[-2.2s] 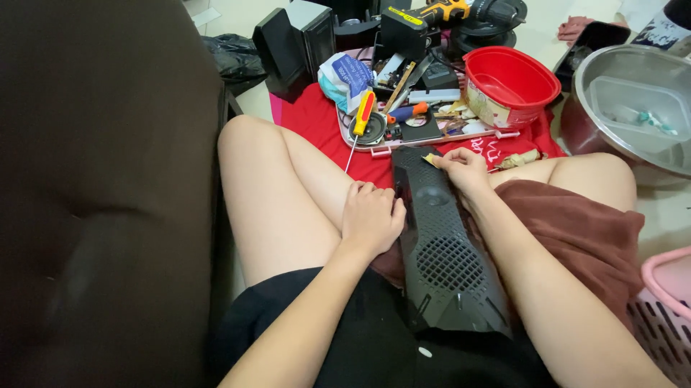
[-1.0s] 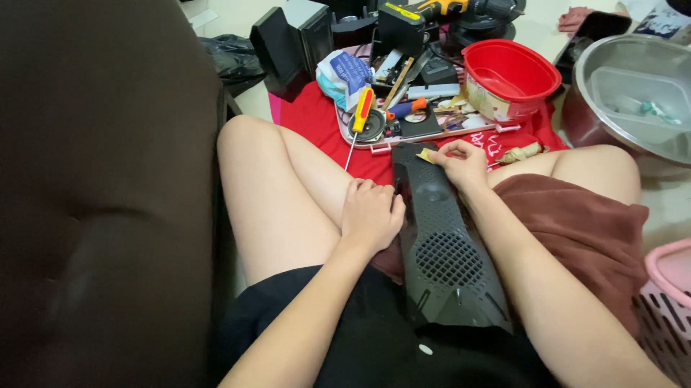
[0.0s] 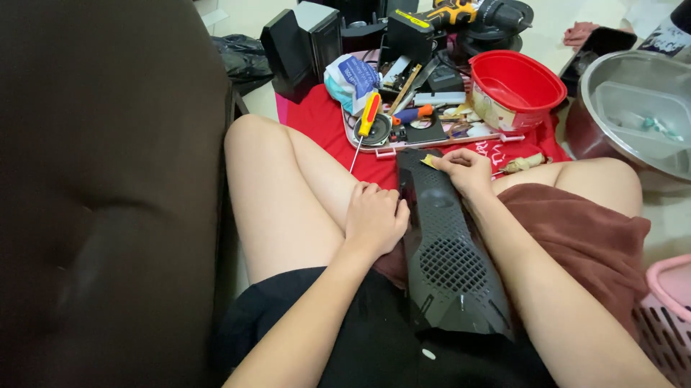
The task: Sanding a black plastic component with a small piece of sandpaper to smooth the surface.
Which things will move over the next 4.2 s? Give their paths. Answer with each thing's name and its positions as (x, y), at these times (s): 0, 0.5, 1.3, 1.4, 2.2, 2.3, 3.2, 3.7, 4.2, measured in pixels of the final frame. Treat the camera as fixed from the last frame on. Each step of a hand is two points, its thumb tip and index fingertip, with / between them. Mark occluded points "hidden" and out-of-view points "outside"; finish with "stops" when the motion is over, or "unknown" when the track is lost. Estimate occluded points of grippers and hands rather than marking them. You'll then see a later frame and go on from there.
small yellow piece of sandpaper: (429, 161) (428, 155) (399, 154) (412, 142) (406, 162) (410, 160) (422, 155) (414, 157) (419, 151)
right hand: (434, 162)/(443, 159) (433, 156)/(440, 155) (403, 145)/(409, 143) (419, 132)/(426, 130) (414, 154)/(419, 152) (417, 149)/(423, 149) (427, 155)/(432, 154) (420, 153)/(425, 153) (425, 150)/(430, 149)

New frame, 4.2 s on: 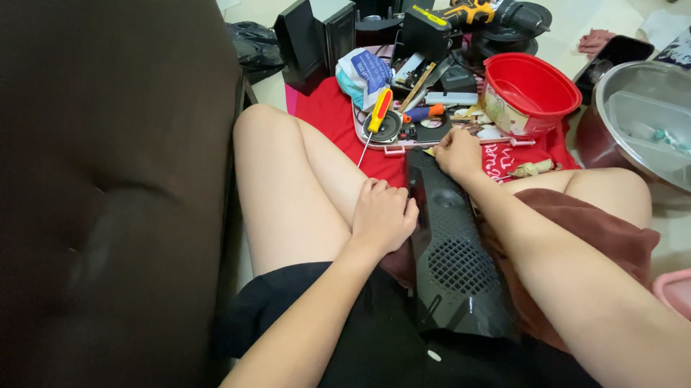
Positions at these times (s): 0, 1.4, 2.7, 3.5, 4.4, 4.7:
right hand: (436, 150)/(441, 150) (427, 150)/(428, 150) (420, 156)/(422, 156) (425, 151)/(423, 151) (417, 162)/(425, 159) (418, 171)/(427, 163)

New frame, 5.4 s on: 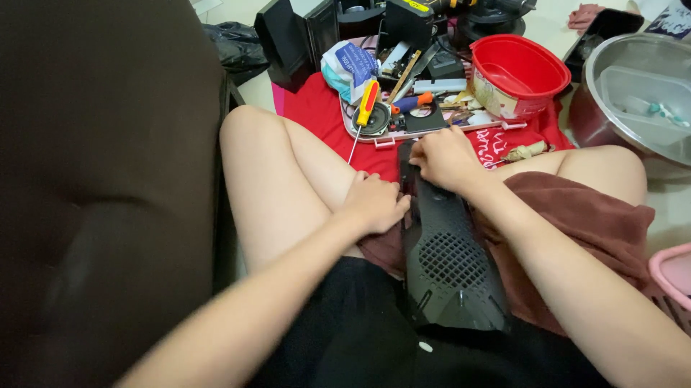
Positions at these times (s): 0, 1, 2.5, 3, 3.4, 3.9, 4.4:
small yellow piece of sandpaper: hidden (443, 162) (430, 165) (432, 166) (427, 167) (419, 188) (426, 188)
left hand: (407, 198)/(390, 202) (310, 184)/(288, 165) (340, 182)/(338, 157) (326, 246)/(320, 215) (345, 202)/(371, 186) (323, 235)/(382, 226) (350, 238)/(416, 216)
right hand: (417, 162)/(420, 161) (451, 168)/(450, 163) (443, 168)/(438, 165) (443, 169)/(440, 167) (435, 170)/(433, 163) (428, 185)/(427, 180) (432, 191)/(438, 177)

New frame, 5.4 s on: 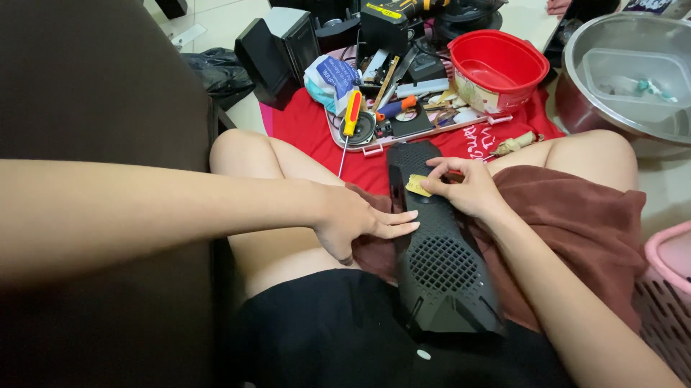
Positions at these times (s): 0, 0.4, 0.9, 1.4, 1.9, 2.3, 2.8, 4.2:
right hand: (424, 185)/(426, 178) (423, 185)/(425, 177) (424, 185)/(426, 178) (424, 187)/(425, 180) (421, 192)/(424, 180) stops

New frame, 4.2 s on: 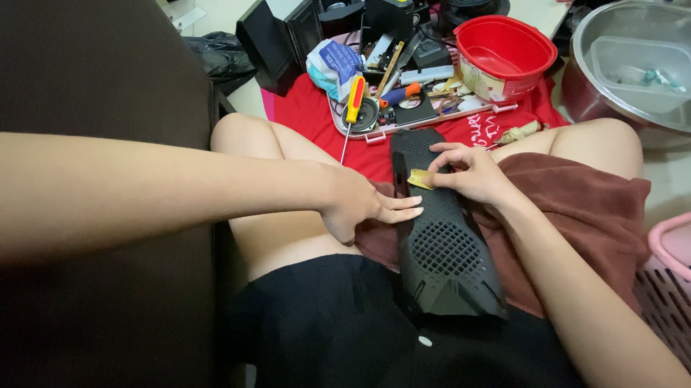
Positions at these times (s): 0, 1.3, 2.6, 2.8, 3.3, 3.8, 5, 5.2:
small yellow piece of sandpaper: (420, 179) (429, 153) (431, 160) (429, 164) (430, 164) (427, 156) (424, 163) (424, 162)
left hand: (348, 234)/(416, 216) (350, 241)/(420, 218) (345, 236)/(419, 217) (341, 236)/(419, 215) (342, 238)/(430, 226) stops
right hand: (429, 182)/(427, 170) (435, 155)/(438, 146) (437, 163)/(439, 155) (441, 164)/(440, 157) (441, 162)/(444, 155) (431, 158)/(438, 151) (429, 164)/(436, 155) (430, 164)/(436, 155)

